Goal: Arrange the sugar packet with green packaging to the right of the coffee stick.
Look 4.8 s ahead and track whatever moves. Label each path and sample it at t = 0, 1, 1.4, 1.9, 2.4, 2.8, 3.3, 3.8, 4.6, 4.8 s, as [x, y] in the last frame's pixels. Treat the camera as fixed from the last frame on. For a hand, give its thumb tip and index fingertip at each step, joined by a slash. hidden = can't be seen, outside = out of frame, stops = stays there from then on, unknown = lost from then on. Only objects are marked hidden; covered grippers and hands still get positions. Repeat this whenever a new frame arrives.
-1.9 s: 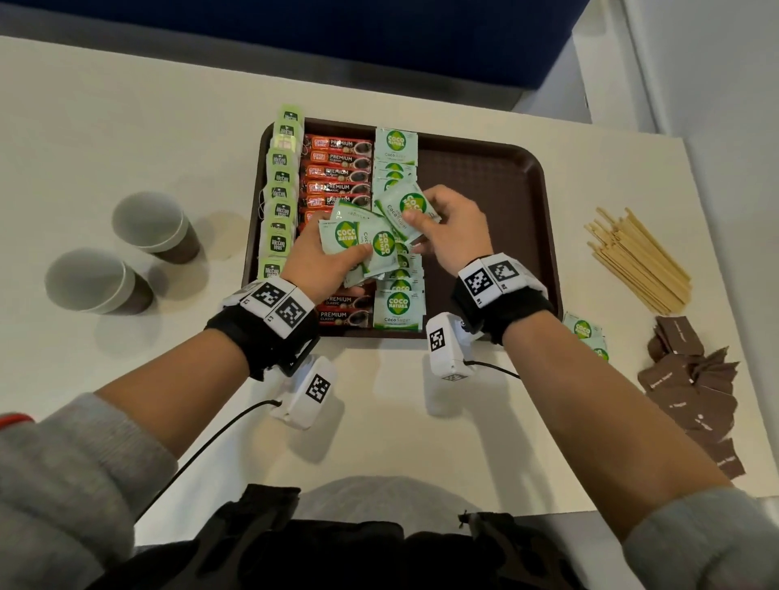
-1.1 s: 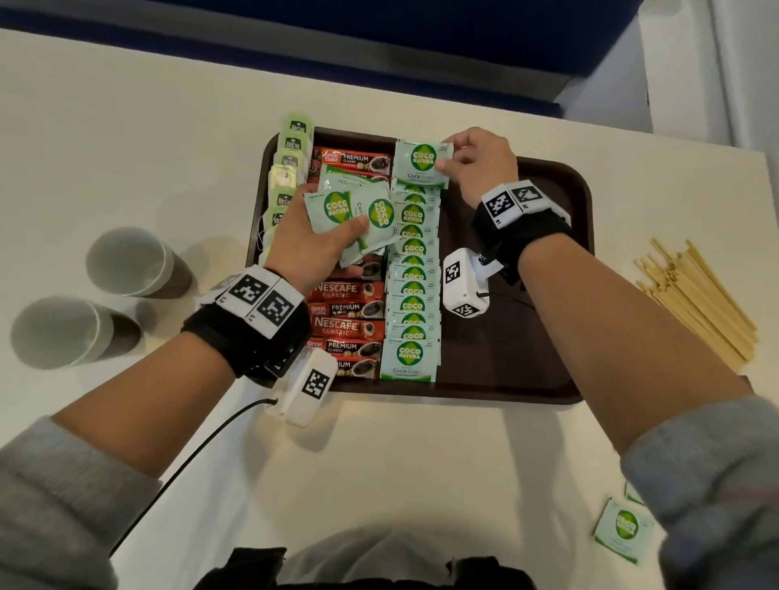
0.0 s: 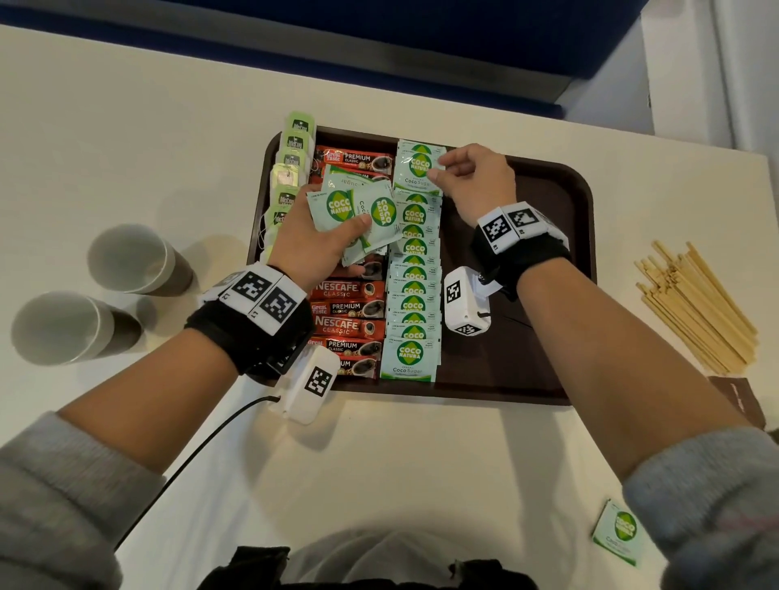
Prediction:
green sugar packet: [381, 213] [396, 203] [425, 166] [418, 179] stops
green sugar packet: hidden hidden hidden hidden hidden hidden [391, 190] [412, 207] [421, 192] [418, 200]
left hand: [367, 216]/[343, 197] [376, 210]/[349, 192] [365, 205]/[334, 188] [370, 207]/[338, 195] [379, 204]/[342, 194] [386, 221]/[363, 201] [380, 220]/[375, 210] [391, 221]/[386, 210] [383, 218]/[372, 212] [381, 219]/[374, 212]
right hand: [426, 167]/[436, 163] [399, 199]/[406, 180] [447, 168]/[451, 150] [437, 178]/[443, 163] [441, 179]/[448, 167] [391, 186]/[393, 187] [408, 188]/[409, 175] [394, 185]/[400, 193] [433, 184]/[436, 185] [433, 190]/[439, 184]

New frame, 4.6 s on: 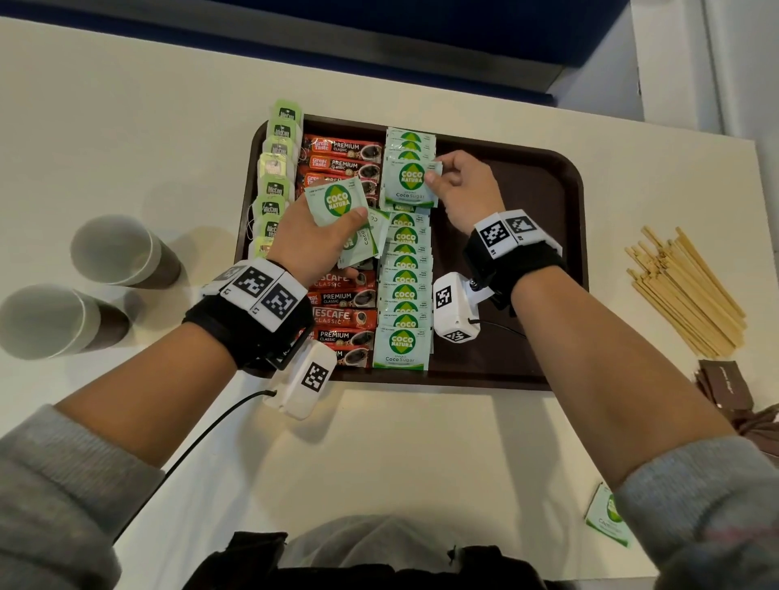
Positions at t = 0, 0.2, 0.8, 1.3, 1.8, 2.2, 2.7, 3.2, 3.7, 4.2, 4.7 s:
stack of green sugar packets: [343, 210] [342, 211] [344, 212] [360, 218] [361, 236] [344, 234] [347, 235] [352, 235] [354, 236] [343, 230] [341, 228]
green sugar packet: [411, 180] [408, 189] [408, 189] [401, 193] hidden hidden hidden hidden hidden hidden hidden
green sugar packet: hidden hidden hidden [355, 209] [388, 189] [411, 196] [407, 201] [407, 201] hidden hidden hidden
green sugar packet: hidden hidden hidden hidden hidden hidden hidden hidden [359, 228] [383, 211] [406, 193]
left hand: [372, 205]/[361, 200] [370, 206]/[364, 200] [373, 207]/[366, 199] [389, 216]/[369, 203] [385, 226]/[362, 206] [367, 223]/[346, 204] [371, 226]/[350, 205] [381, 223]/[356, 204] [394, 240]/[359, 205] [382, 226]/[355, 200] [353, 213]/[335, 196]
right hand: [423, 172]/[426, 172] [423, 178]/[429, 172] [429, 183]/[438, 176] [385, 171]/[394, 181] [392, 183]/[402, 175] [431, 187]/[426, 176] [425, 196]/[425, 181] [427, 195]/[431, 180] [357, 230]/[366, 215] [396, 203]/[404, 194] [425, 184]/[431, 185]

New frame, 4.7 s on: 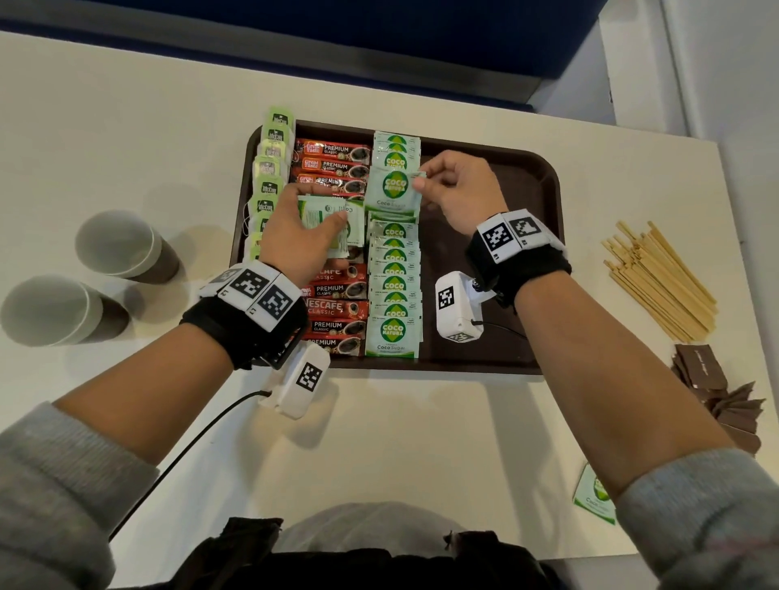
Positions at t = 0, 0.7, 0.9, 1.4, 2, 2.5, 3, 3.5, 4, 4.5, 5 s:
stack of green sugar packets: [332, 223] [331, 224] [331, 223] [340, 224] [342, 219] [353, 227] [334, 215] [334, 216] [346, 217] [380, 208] [378, 224]
green sugar packet: [393, 190] [395, 214] [396, 216] [396, 215] hidden hidden hidden hidden hidden hidden hidden
green sugar packet: hidden hidden hidden [362, 225] [377, 195] [383, 235] [395, 217] [395, 223] [395, 226] [395, 226] hidden
left hand: [344, 208]/[326, 193] [342, 210]/[324, 193] [342, 210]/[325, 194] [353, 220]/[336, 193] [361, 219]/[350, 198] [374, 240]/[371, 222] [345, 224]/[341, 211] [346, 225]/[340, 212] [359, 233]/[338, 207] [381, 208]/[374, 208] [363, 227]/[356, 203]
right hand: [411, 181]/[416, 181] [414, 201]/[414, 198] [417, 204]/[419, 197] [402, 195]/[409, 194] [386, 211]/[393, 185] [378, 229]/[378, 211] [413, 218]/[412, 202] [414, 223]/[415, 206] [406, 207]/[414, 200] [377, 216]/[376, 200] [417, 221]/[394, 189]

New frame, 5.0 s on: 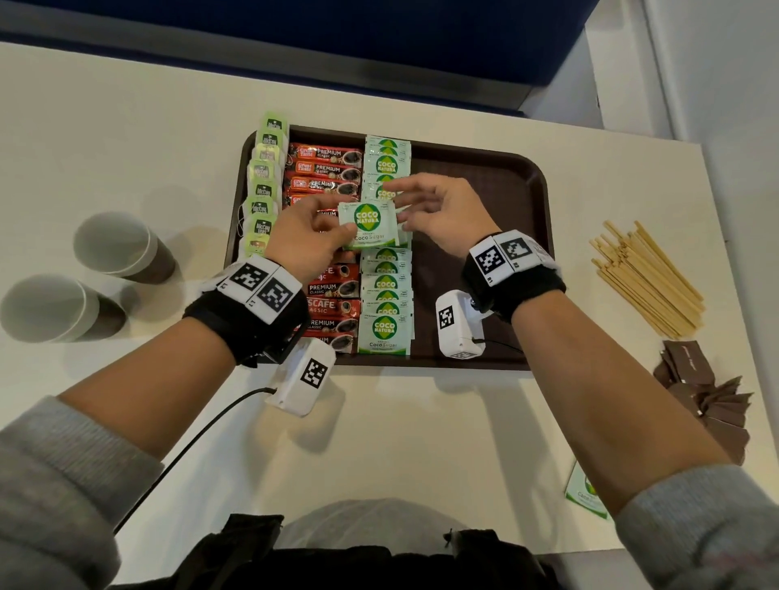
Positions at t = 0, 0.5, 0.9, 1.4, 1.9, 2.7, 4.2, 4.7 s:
stack of green sugar packets: [369, 224] [389, 232] [386, 236] [390, 238] [390, 238] [390, 238] hidden hidden
green sugar packet: hidden hidden hidden hidden hidden [612, 453] [410, 275] [392, 239]
green sugar packet: hidden hidden hidden hidden hidden hidden [367, 273] [326, 254]
small stack of green sugar packets: hidden hidden hidden hidden [591, 365] [596, 388] [357, 264] [318, 248]
left hand: [354, 227]/[348, 203] [362, 228]/[359, 208] [369, 241]/[361, 220] [396, 250]/[388, 223] [573, 376]/[572, 344] [601, 408]/[589, 356] [388, 281]/[364, 250] [336, 253]/[307, 228]
right hand: [407, 220]/[384, 190] [404, 236]/[400, 216] [401, 239]/[405, 219] [422, 236]/[429, 219] [572, 382]/[595, 347] [594, 485]/[610, 427] [392, 294]/[403, 267] [411, 240]/[410, 228]

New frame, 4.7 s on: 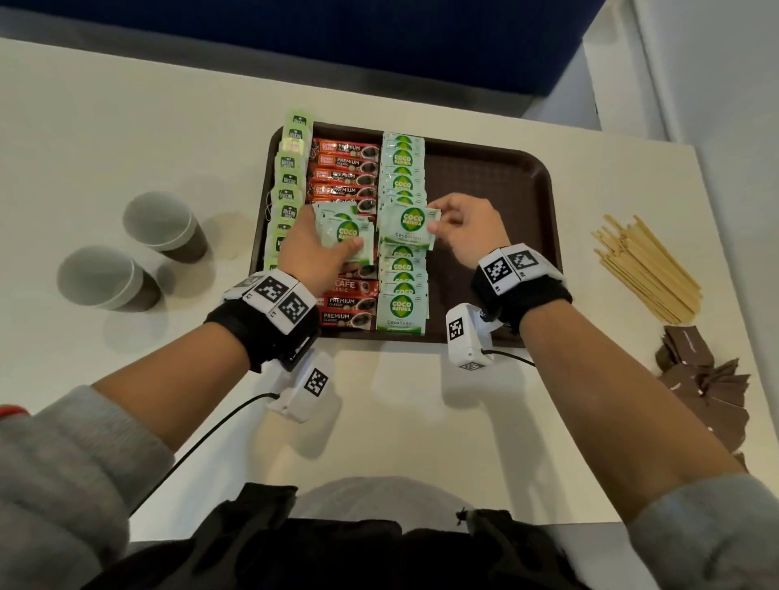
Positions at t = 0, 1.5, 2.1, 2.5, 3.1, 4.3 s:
green sugar packet: [348, 235] [365, 242] [407, 241] [408, 252] [403, 252] hidden
green sugar packet: hidden hidden [354, 236] [355, 237] [357, 239] [409, 258]
left hand: [358, 233]/[331, 211] [385, 245]/[347, 221] [353, 226]/[341, 218] [349, 226]/[336, 218] [353, 227]/[340, 219] [352, 221]/[343, 221]
right hand: [427, 224]/[425, 214] [387, 226]/[396, 232] [424, 229]/[413, 223] [422, 241]/[416, 234] [418, 242]/[420, 235] [418, 252]/[417, 242]

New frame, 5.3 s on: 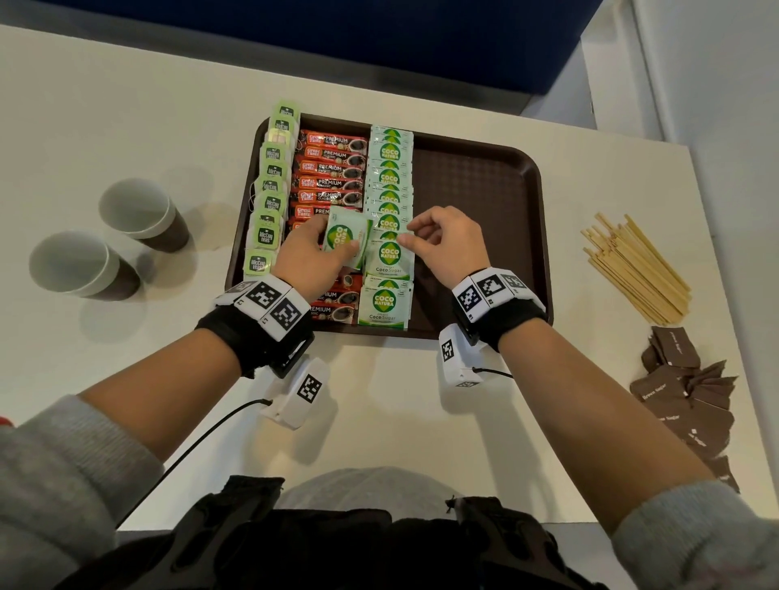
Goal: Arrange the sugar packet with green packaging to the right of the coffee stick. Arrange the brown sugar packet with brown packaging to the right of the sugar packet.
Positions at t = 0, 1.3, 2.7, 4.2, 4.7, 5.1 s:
small stack of green sugar packets: [346, 237] [389, 267] [384, 267] [384, 267] [384, 267] hidden
bunch of brown sugar packets: [686, 400] [686, 400] [686, 400] [668, 324] [537, 259] [431, 244]
small bunch of brown sugar packets: hidden hidden hidden [609, 325] [497, 280] hidden
left hand: [358, 240]/[350, 226] [364, 255]/[354, 235] [553, 327]/[550, 298] [611, 320]/[608, 307] [488, 259]/[505, 233] [441, 239]/[430, 217]
right hand: [397, 235]/[408, 229] [402, 274]/[411, 251] [561, 322]/[573, 306] [642, 329]/[646, 322] [527, 256]/[534, 246] [435, 231]/[433, 221]

